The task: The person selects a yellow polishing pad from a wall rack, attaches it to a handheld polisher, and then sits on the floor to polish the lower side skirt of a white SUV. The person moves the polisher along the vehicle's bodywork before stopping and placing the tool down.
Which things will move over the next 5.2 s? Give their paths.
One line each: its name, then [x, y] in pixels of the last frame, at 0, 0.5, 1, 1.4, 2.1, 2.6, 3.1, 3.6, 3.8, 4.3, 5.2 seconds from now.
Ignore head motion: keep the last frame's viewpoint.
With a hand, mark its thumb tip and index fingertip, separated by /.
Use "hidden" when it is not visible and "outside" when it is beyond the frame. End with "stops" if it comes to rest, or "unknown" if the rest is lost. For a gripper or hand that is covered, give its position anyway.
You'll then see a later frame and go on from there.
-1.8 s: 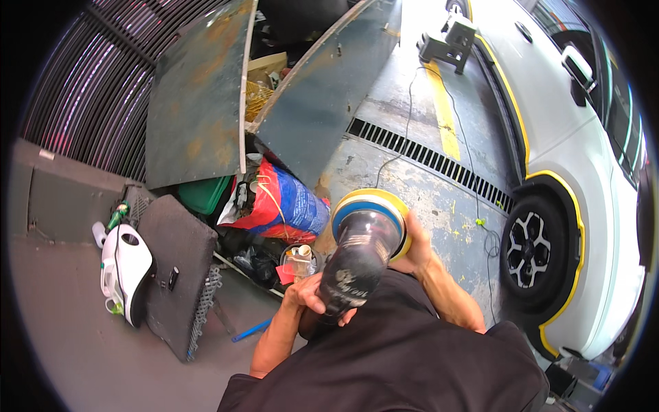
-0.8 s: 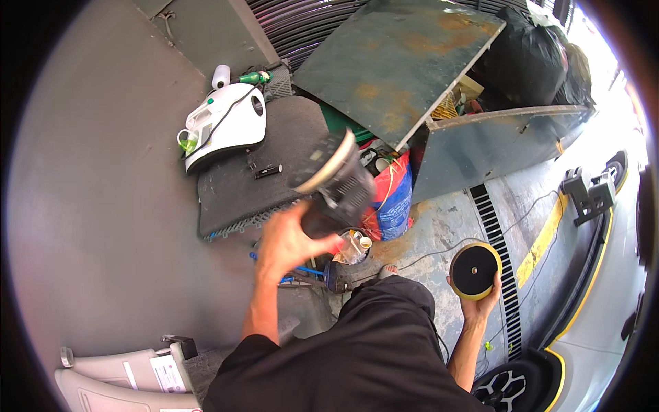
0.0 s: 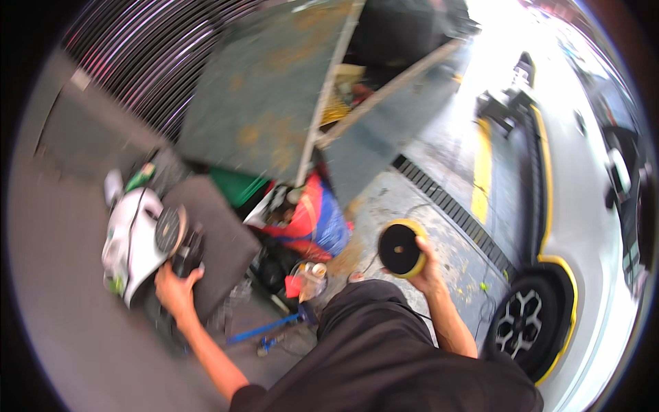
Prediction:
dark yellow polishing pad: [402, 248] [396, 240] [397, 241] [392, 250] [474, 336] [496, 390] outside outside outside hidden hidden
left hand: [197, 275]/[170, 261] [196, 277]/[166, 264] [205, 280]/[165, 265] [169, 258]/[151, 259] [473, 341]/[479, 331] [499, 397]/[505, 393] outside outside unknown
right hand: [421, 238]/[400, 231] [418, 232]/[400, 224] [419, 230]/[396, 223] [414, 240]/[404, 232] [484, 357]/[492, 345] [496, 408]/[501, 407] outside outside unknown

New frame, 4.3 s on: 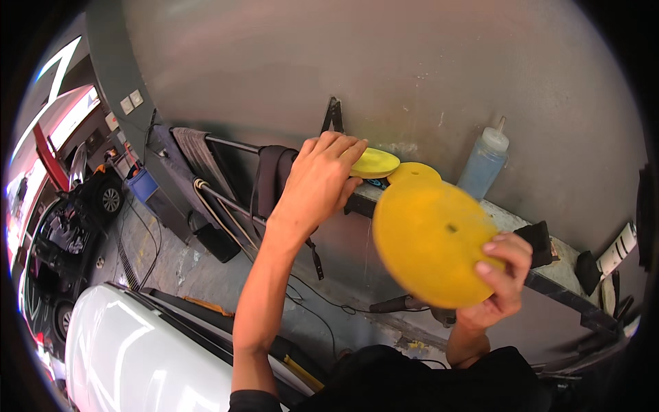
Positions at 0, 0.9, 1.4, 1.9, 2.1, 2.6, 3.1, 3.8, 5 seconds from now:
dark yellow polishing pad: [441, 239] [399, 175] [393, 164] [393, 164] hidden hidden hidden hidden hidden
light yellow polishing pad: [369, 163] [301, 117] [457, 289] hidden hidden outside hidden hidden hidden
left hand: [353, 177]/[362, 150] [277, 142]/[270, 128] [414, 309]/[427, 311] [513, 395]/[532, 400] [509, 406]/[526, 407] [535, 408]/[542, 410] [582, 395]/[585, 395] unknown
right hand: [466, 291]/[473, 264] [391, 200]/[398, 164] [493, 308]/[511, 270] unknown

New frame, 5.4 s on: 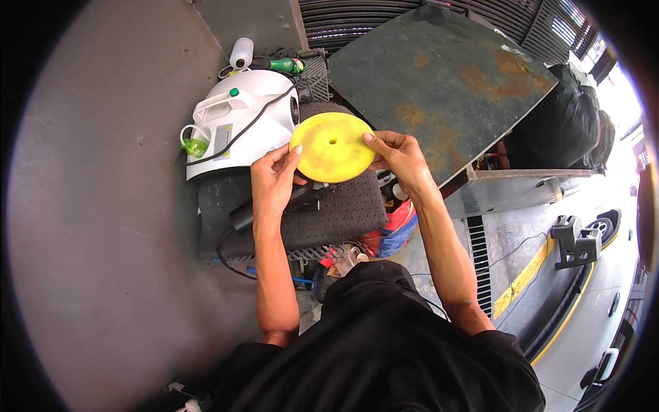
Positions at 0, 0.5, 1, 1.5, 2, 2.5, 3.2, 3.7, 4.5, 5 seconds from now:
black handheld polisher: [293, 196] [293, 196] [293, 196] [299, 193] [311, 176] [430, 246] [514, 357] [508, 322] [540, 291] [491, 295]
light yellow polishing pad: [332, 147] [332, 148] [333, 149] [332, 148] [319, 132] [433, 151] [540, 333] [522, 318] [546, 266] [494, 282]
left hand: [300, 147]/[298, 142] [299, 147]/[300, 144] [298, 149]/[302, 145] [313, 210]/[293, 173] [318, 204]/[301, 166] [393, 290]/[413, 242] [490, 339]/[491, 374] [500, 295]/[495, 338] [533, 311]/[536, 299] [492, 295]/[486, 298]
right hand: [364, 135]/[362, 141] [363, 138]/[362, 144] [365, 143]/[362, 148] [375, 133]/[362, 144] [428, 161]/[412, 158] [470, 246]/[457, 228] [551, 342]/[552, 318] [530, 310]/[520, 289] [523, 306]/[527, 295] [493, 299]/[484, 297]

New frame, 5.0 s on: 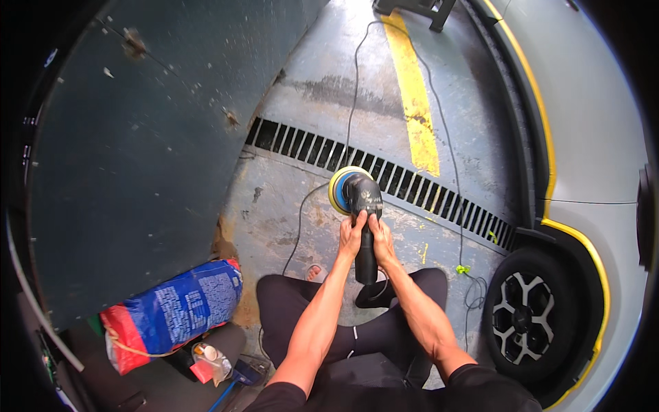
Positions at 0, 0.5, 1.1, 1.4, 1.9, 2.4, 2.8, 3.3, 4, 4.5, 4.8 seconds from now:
black handheld polisher: [364, 211] [351, 194] [346, 210] [345, 210] [345, 211] [344, 210] [344, 210] [344, 210] [339, 212] [337, 203] [343, 196]
light yellow polishing pad: [346, 187] [333, 179] [338, 190] [339, 192] [338, 192] [337, 192] [336, 193] [336, 192] [333, 192] [333, 182] [335, 170]
left hand: [364, 211]/[369, 216] [327, 186]/[334, 201] [325, 189]/[315, 200] [321, 188]/[320, 197] [320, 189]/[324, 196] [319, 190]/[326, 195] [317, 191]/[325, 192] [321, 189]/[317, 204] [305, 196]/[322, 190] [297, 181]/[317, 173] [297, 166]/[313, 162]
right hand: [373, 214]/[363, 222] [351, 189]/[350, 199] [341, 207]/[346, 209] [341, 208]/[345, 211] [340, 210]/[346, 211] [339, 209]/[344, 211] [338, 209]/[343, 212] [337, 214]/[343, 211] [333, 211]/[337, 208] [332, 205]/[330, 198] [337, 197]/[336, 188]

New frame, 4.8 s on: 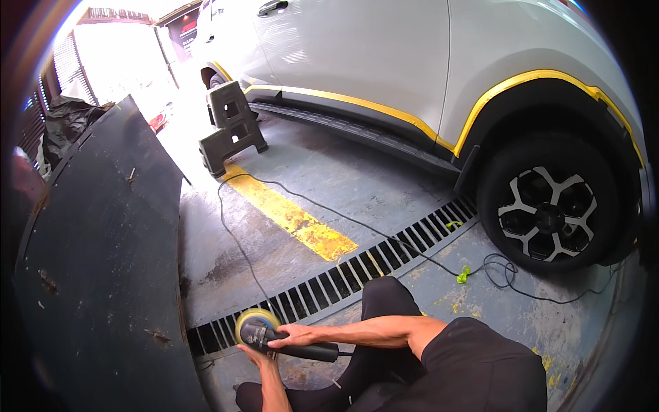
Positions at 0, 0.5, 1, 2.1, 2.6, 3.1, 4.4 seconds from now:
black handheld polisher: [280, 341] [283, 352] [282, 350] [284, 346] [288, 345] [288, 342] [296, 349]
light yellow polishing pad: [255, 325] [263, 336] [259, 335] [266, 329] [270, 332] [268, 334] [272, 340]
left hand: [236, 346]/[250, 334] [242, 359]/[261, 348] [243, 358]/[259, 347] [252, 357]/[267, 340] [262, 352]/[280, 337] [268, 337]/[281, 329] [259, 356]/[274, 349]
right hand: [271, 346]/[276, 340] [274, 354]/[286, 354] [273, 354]/[279, 352] [273, 350]/[280, 347] [275, 344]/[283, 344] [276, 339]/[279, 345] [283, 351]/[293, 350]

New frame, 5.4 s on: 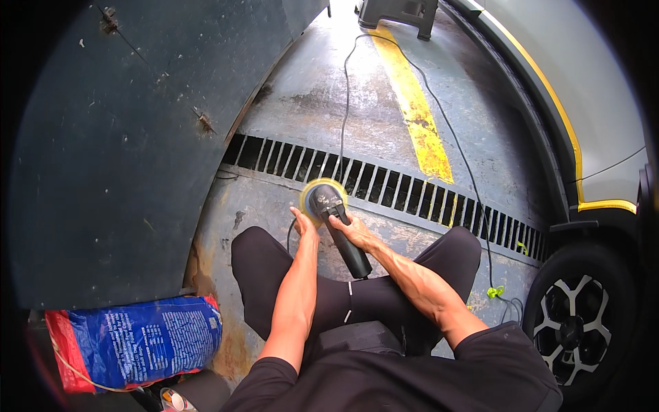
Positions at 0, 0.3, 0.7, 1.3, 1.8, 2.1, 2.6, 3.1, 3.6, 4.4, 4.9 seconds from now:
black handheld polisher: [337, 221] [335, 221] [334, 221] [338, 213] [346, 211] [346, 215] [345, 211] [345, 208] [349, 198] [360, 192] [381, 178]
light yellow polishing pad: [322, 198] [320, 197] [318, 198] [314, 189] [311, 189] [303, 194] [311, 181] [309, 182] [304, 174] [311, 156] [272, 145]
left hand: [288, 206]/[307, 211] [288, 207]/[308, 211] [287, 208]/[304, 212] [282, 199]/[305, 186] [284, 187]/[308, 176] [284, 184]/[304, 169] [277, 185]/[309, 170] [278, 184]/[306, 167] [286, 176]/[304, 166] [291, 155]/[302, 151] [237, 156]/[251, 147]
right hand: [330, 218]/[333, 223] [329, 219]/[332, 223] [328, 219]/[330, 224] [329, 225]/[330, 215] [341, 223]/[339, 216] [341, 232]/[340, 220] [341, 229]/[339, 218] [340, 223]/[338, 212] [348, 208]/[340, 207] [363, 220]/[347, 205] [392, 205]/[361, 181]

